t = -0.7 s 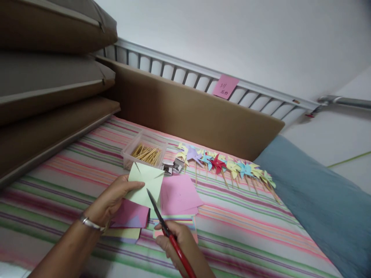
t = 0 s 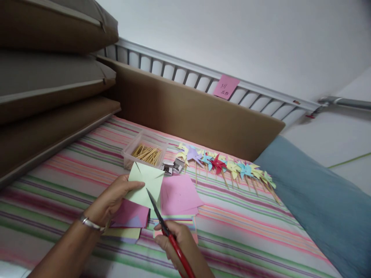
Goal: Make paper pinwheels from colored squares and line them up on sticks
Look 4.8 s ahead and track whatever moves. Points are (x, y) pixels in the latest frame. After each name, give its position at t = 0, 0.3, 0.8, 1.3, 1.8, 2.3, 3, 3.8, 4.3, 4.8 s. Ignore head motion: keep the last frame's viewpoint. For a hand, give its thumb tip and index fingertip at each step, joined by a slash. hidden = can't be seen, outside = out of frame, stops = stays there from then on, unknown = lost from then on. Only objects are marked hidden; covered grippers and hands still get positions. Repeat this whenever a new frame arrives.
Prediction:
light green paper square: (146, 185) (145, 185) (138, 175) (142, 177) (153, 215) (174, 193) (158, 195) (161, 204) (163, 208) (162, 205)
red-handled scissors: (167, 232) (167, 232) (192, 214) (191, 213) (198, 214) stops
left hand: (148, 184)/(151, 180) (147, 184)/(149, 180) (140, 177)/(142, 171) (143, 179)/(146, 173) (159, 207)/(158, 205) (162, 186)/(169, 184) (162, 194)/(165, 190) (164, 203)/(165, 203) (168, 210)/(167, 211) (167, 205)/(167, 206)
right hand: (154, 238)/(153, 232) (157, 239)/(154, 231) (192, 223)/(188, 210) (194, 217)/(191, 206) (172, 222)/(170, 214) (192, 213)/(185, 205) (178, 213)/(170, 204) (168, 219)/(163, 217) (167, 216)/(163, 214) (170, 214)/(168, 212)

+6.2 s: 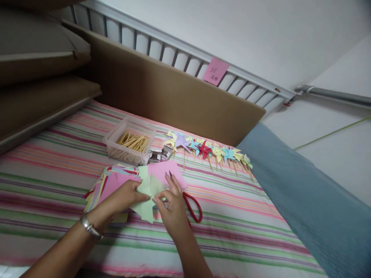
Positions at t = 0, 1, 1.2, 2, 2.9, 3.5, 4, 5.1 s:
light green paper square: (149, 195) (152, 206) (152, 208) (158, 197) (152, 185) (145, 184) (151, 187) (154, 188)
left hand: (151, 200)/(153, 198) (151, 209)/(155, 211) (153, 210)/(157, 212) (157, 193)/(156, 182) (153, 184)/(155, 181) (144, 184)/(147, 181) (152, 189)/(153, 186) (157, 192)/(154, 193)
right hand: (157, 199)/(155, 201) (158, 207)/(158, 179) (158, 210)/(157, 184) (163, 201)/(163, 180) (166, 187)/(169, 177) (158, 198)/(151, 198) (157, 195)/(154, 196) (157, 191)/(157, 194)

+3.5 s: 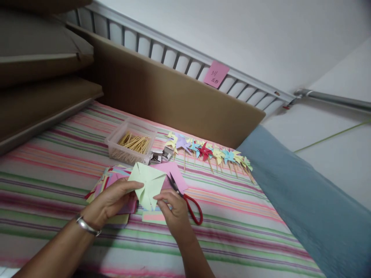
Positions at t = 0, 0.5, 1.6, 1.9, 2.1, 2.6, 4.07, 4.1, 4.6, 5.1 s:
light green paper square: (146, 185) (152, 189) (155, 189) (153, 189) (152, 194) (160, 201) (150, 187) (149, 187) (153, 190) (155, 190)
left hand: (146, 186)/(149, 183) (153, 191)/(154, 187) (158, 193)/(155, 194) (153, 193)/(153, 190) (151, 199)/(153, 198) (161, 201)/(162, 195) (147, 187)/(147, 186) (147, 188)/(147, 187) (152, 193)/(150, 193) (155, 195)/(151, 196)
right hand: (159, 200)/(153, 200) (158, 197)/(155, 198) (158, 193)/(158, 196) (163, 191)/(165, 185) (165, 195)/(171, 176) (164, 204)/(166, 178) (162, 200)/(155, 197) (161, 200)/(155, 199) (157, 198)/(155, 199) (158, 194)/(159, 199)

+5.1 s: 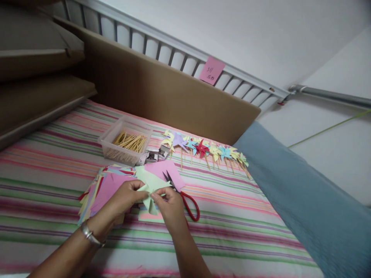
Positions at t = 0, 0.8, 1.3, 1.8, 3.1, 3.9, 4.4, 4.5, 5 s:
light green paper square: (151, 189) (151, 189) (153, 202) (158, 207) (155, 191) (146, 192) (150, 193) stops
left hand: (151, 193)/(146, 195) (151, 192)/(147, 194) (150, 204)/(148, 205) (155, 209)/(154, 210) (156, 189)/(154, 189) (146, 191)/(146, 192) (148, 195)/(147, 194) (149, 195)/(148, 194) (152, 193)/(149, 193)
right hand: (154, 193)/(154, 197) (153, 192)/(155, 197) (159, 202)/(162, 174) (161, 208)/(159, 181) (157, 189)/(163, 174) (158, 197)/(153, 198) (154, 194)/(152, 198) stops

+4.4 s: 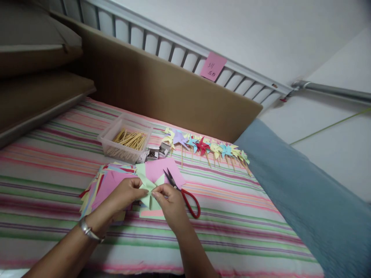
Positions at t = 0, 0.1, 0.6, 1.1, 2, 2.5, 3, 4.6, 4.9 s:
light green paper square: (150, 191) (150, 191) (151, 189) (152, 190) (153, 186) (131, 169) (95, 156) hidden hidden
left hand: (149, 192)/(148, 192) (150, 192)/(148, 191) (153, 190)/(150, 191) (155, 189)/(150, 191) (153, 187)/(155, 185) (131, 169)/(130, 167) (95, 157)/(93, 153) unknown
right hand: (155, 192)/(153, 195) (155, 191)/(153, 195) (155, 189)/(154, 194) (156, 190)/(154, 194) (152, 188)/(150, 181) (162, 184)/(161, 181) (149, 154)/(151, 155) (163, 192)/(159, 195) (164, 188)/(161, 191)

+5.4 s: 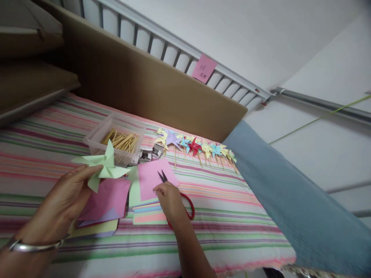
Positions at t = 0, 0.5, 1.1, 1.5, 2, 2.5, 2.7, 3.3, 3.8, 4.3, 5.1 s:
light green paper square: hidden (108, 168) (119, 172) (137, 178) (142, 181) (140, 181) (141, 181) (141, 183) (143, 185) stops
small metal pin: (154, 190) (152, 189) (151, 184) (142, 186) (143, 184) (142, 185) (142, 185) (143, 186) hidden hidden hidden
right hand: (159, 191)/(153, 190) (157, 191)/(152, 191) (155, 185)/(152, 187) (145, 187)/(142, 189) (147, 186)/(143, 186) (145, 187)/(142, 188) (146, 187)/(142, 188) (146, 186)/(145, 188) stops

